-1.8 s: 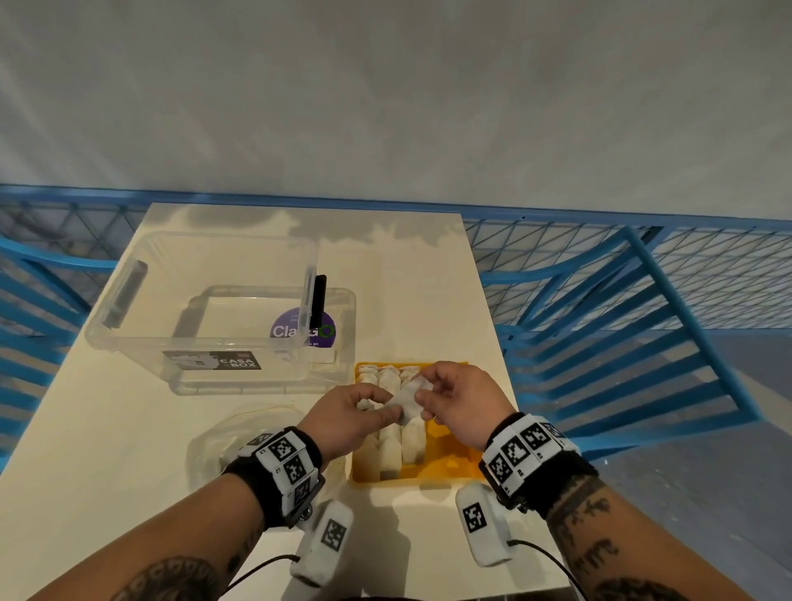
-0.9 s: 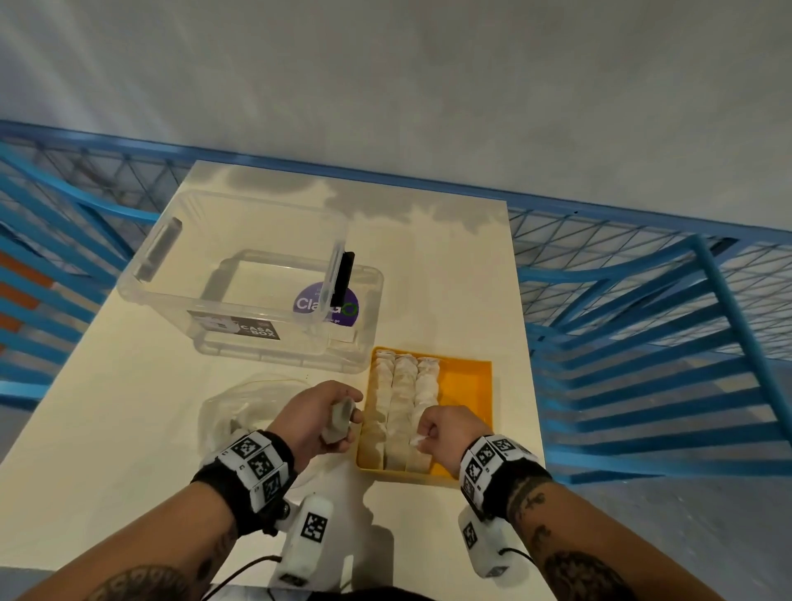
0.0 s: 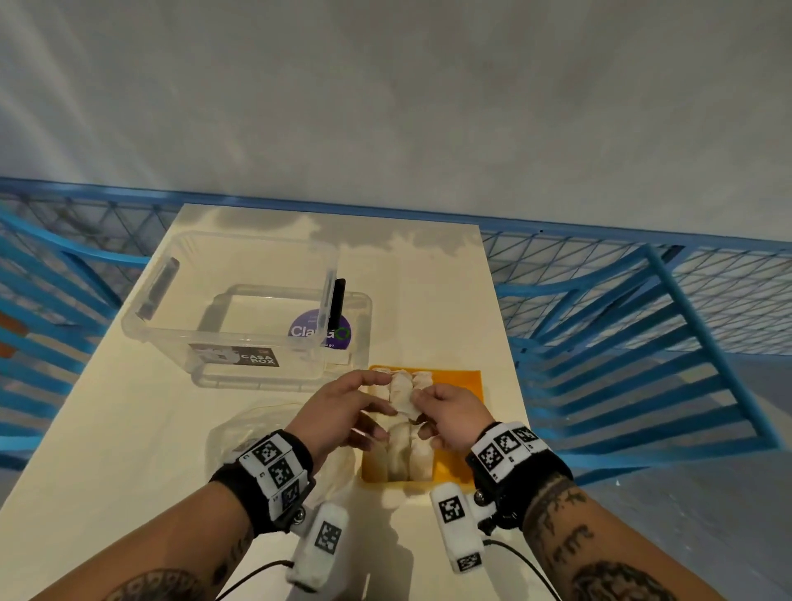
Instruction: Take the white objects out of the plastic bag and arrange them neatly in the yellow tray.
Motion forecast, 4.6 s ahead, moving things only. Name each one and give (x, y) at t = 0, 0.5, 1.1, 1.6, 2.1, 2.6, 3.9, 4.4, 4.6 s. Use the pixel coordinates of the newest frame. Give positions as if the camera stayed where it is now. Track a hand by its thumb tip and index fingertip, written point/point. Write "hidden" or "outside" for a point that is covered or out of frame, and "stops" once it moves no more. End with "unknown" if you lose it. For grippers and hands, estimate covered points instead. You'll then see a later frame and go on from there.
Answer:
clear plastic bag: (257, 444) (257, 444) (257, 444) (257, 444) (257, 444) (257, 444) (276, 445) (273, 455) (275, 456)
small white pouch: (402, 395) (403, 421) (446, 416) (441, 394) (439, 388) stops
left hand: (371, 403)/(391, 381) (403, 421)/(398, 428) (366, 421)/(371, 387) (367, 423)/(373, 388) (369, 421)/(372, 386) (283, 397)/(287, 383) (272, 455)/(265, 430) (276, 451)/(274, 443) (282, 439)/(265, 446)
right hand: (412, 390)/(412, 404) (409, 404)/(406, 399) (452, 405)/(449, 405) (446, 375)/(444, 378) (439, 370)/(444, 365) (390, 483)/(398, 478) (398, 478)/(396, 479) stops

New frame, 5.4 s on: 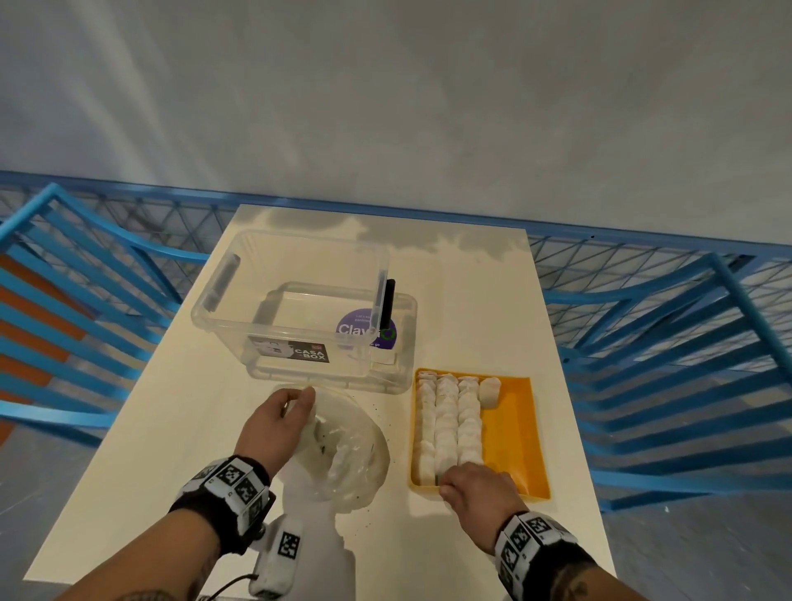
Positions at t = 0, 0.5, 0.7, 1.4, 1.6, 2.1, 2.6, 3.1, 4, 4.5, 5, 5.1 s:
clear plastic bag: (337, 449) (311, 424) stops
small white pouch: hidden (352, 409) (402, 408) (477, 370) (476, 384) (486, 432) (491, 411) (491, 401) stops
small white pouch: hidden hidden hidden hidden hidden hidden (414, 396) (418, 380) (455, 409) (458, 427) (500, 449) (496, 440)
left hand: (311, 390)/(310, 405) (350, 371)/(359, 385) (400, 366)/(407, 377) (466, 378)/(462, 375) (468, 374)/(466, 377) (473, 414)/(470, 418) (431, 396)/(428, 403) (433, 378)/(432, 388) (443, 417)/(455, 389) (461, 427)/(455, 429) (420, 411)/(405, 390) (418, 415)/(407, 391)
right hand: (445, 481)/(441, 482) (429, 460)/(431, 460) (412, 397)/(416, 400) (487, 375)/(486, 371) (478, 394)/(479, 387) (486, 422)/(487, 422) (502, 398)/(494, 393) (500, 386)/(503, 382) (458, 410)/(455, 406) (454, 422)/(452, 412) (506, 437)/(502, 433) (505, 432)/(500, 429)

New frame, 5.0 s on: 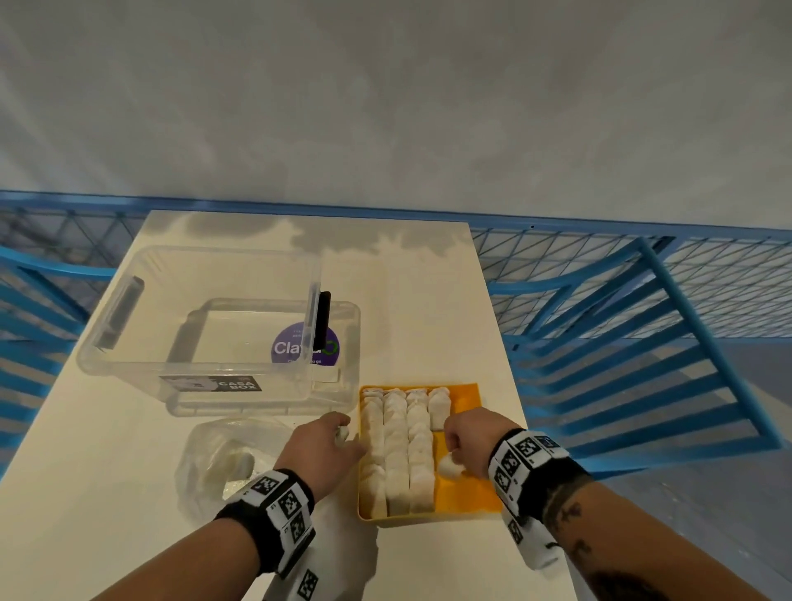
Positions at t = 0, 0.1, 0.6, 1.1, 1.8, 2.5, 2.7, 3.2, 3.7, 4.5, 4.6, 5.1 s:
small white pouch: (450, 467) (446, 457) (440, 428) hidden hidden (442, 422) (442, 422) (442, 422) (442, 422) hidden hidden hidden
small white pouch: hidden hidden (347, 442) (365, 420) (392, 423) (421, 483) (444, 458) (445, 451) (445, 440) hidden hidden hidden
small white pouch: hidden hidden hidden hidden hidden hidden hidden hidden hidden (378, 424) (383, 422) (393, 428)
left hand: (364, 438)/(348, 414) (363, 442)/(350, 414) (361, 448)/(354, 420) (377, 429)/(379, 403) (386, 426)/(388, 430) (412, 475)/(411, 478) (379, 443)/(377, 441) (362, 449)/(349, 427) (362, 451)/(349, 428) (366, 404)/(392, 399) (381, 417)/(400, 406) (389, 457)/(399, 415)
right hand: (456, 452)/(452, 448) (455, 446)/(450, 443) (449, 408)/(442, 407) (403, 399)/(405, 399) (402, 427)/(411, 435) (422, 464)/(421, 464) (449, 446)/(445, 444) (450, 439)/(451, 432) (446, 420)/(454, 401) (372, 443)/(385, 426) (378, 430)/(386, 425) (409, 423)/(410, 440)

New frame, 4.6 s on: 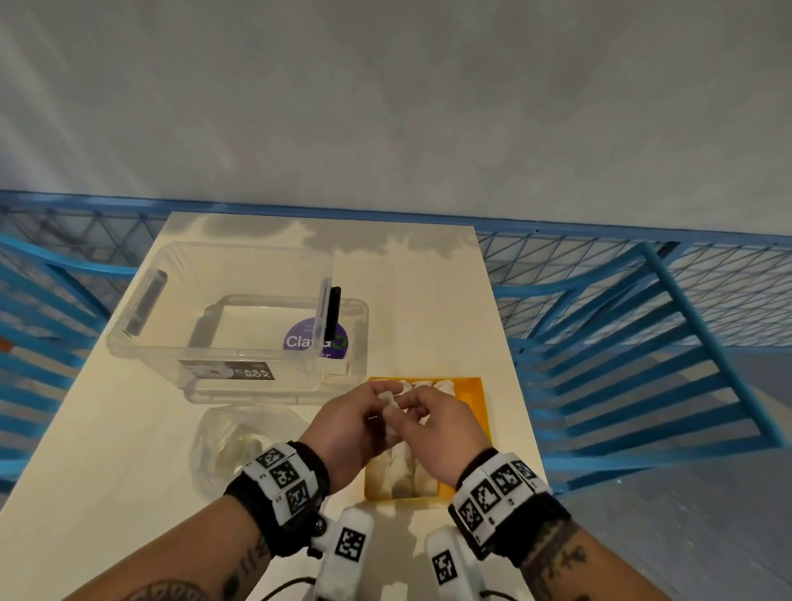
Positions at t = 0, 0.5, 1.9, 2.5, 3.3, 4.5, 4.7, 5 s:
small white pouch: (390, 404) (399, 410) (454, 456) (447, 440) hidden hidden hidden hidden
small white pouch: hidden (391, 447) hidden hidden (405, 407) (456, 439) (456, 466) (448, 450)
left hand: (387, 400)/(406, 390) (395, 436)/(405, 398) (374, 446)/(365, 420) (384, 406)/(377, 411) (404, 421)/(395, 405) (378, 428)/(386, 405) (369, 439)/(376, 405) (368, 438)/(374, 401)
right hand: (385, 411)/(392, 406) (414, 405)/(415, 420) (461, 435)/(451, 437) (443, 416)/(441, 405) (414, 408)/(416, 400) (465, 427)/(461, 426) (464, 450)/(456, 446) (455, 426)/(448, 426)

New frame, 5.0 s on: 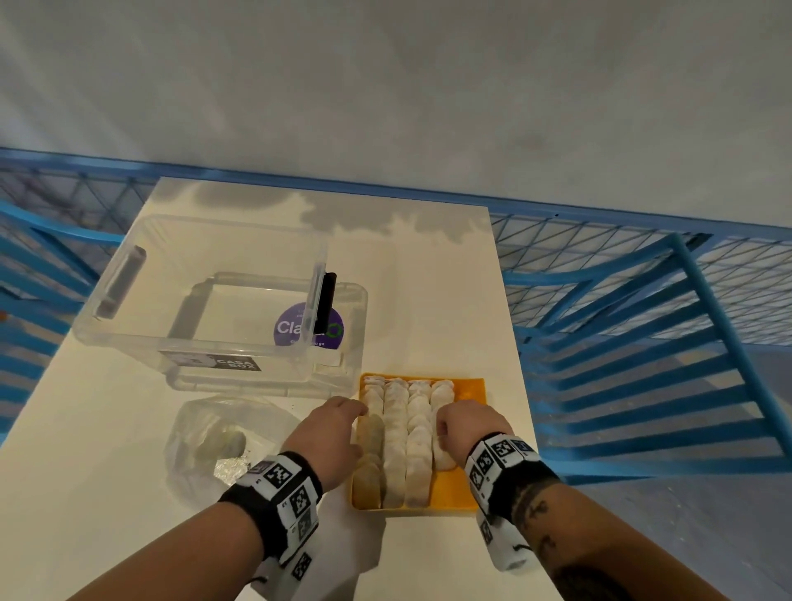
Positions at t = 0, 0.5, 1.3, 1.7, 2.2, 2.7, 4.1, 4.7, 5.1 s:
clear plastic bag: (229, 450) (229, 450) (245, 477) (232, 493) (237, 492) (247, 479) (222, 464) stops
small white pouch: hidden hidden hidden hidden hidden hidden (197, 444) (382, 440) (434, 442)
small white pouch: hidden hidden hidden hidden hidden hidden hidden (342, 420) (393, 417)
left hand: (358, 441)/(367, 400) (307, 414)/(314, 406) (245, 462)/(249, 443) (242, 476)/(248, 475) (214, 477)/(232, 469) (283, 462)/(267, 474) (210, 435)/(214, 434) (367, 438)/(359, 427) (405, 432)/(413, 431)
right hand: (453, 432)/(445, 430) (414, 462)/(419, 459) (405, 504)/(404, 505) (253, 525)/(293, 469) (286, 455)/(283, 447) (299, 466)/(282, 431) (285, 456)/(298, 408) (383, 415)/(384, 423) (442, 419)/(443, 422)

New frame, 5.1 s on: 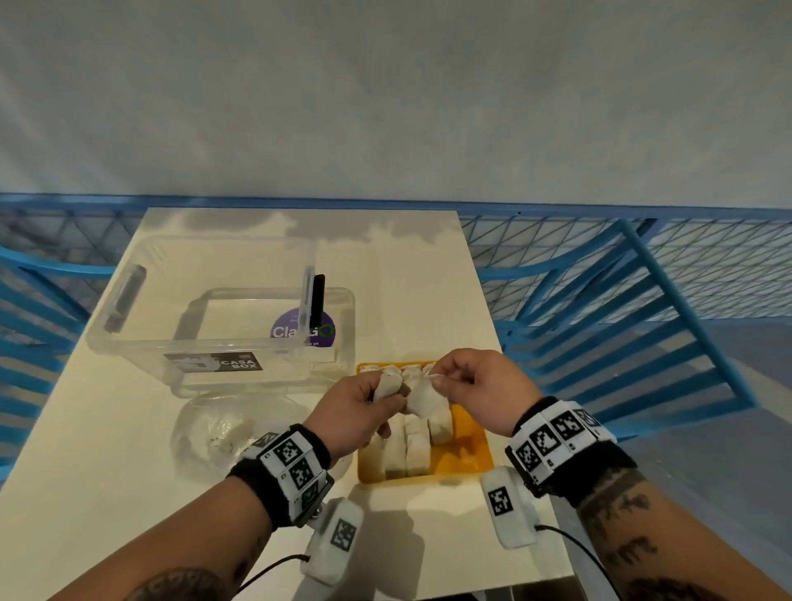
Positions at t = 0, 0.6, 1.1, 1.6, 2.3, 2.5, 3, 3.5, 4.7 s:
small white pouch: (424, 397) (444, 439) (444, 441) (444, 441) hidden hidden hidden hidden hidden
small white pouch: (387, 385) (356, 388) (383, 390) (400, 386) (409, 423) (414, 431) (443, 457) (443, 457) (439, 462)
left hand: (400, 397)/(406, 395) (366, 405)/(365, 401) (388, 402)/(384, 392) (392, 403)/(387, 396) (405, 418)/(402, 385) (407, 425)/(405, 393) (365, 403)/(374, 392) (364, 405)/(377, 391) (391, 411)/(391, 408)
right hand: (430, 380)/(431, 382) (451, 424)/(443, 424) (419, 394)/(421, 392) (409, 384)/(415, 383) (408, 415)/(404, 411) (411, 423)/(407, 419) (452, 447)/(443, 446) (455, 436)/(452, 415) (407, 399)/(404, 397)

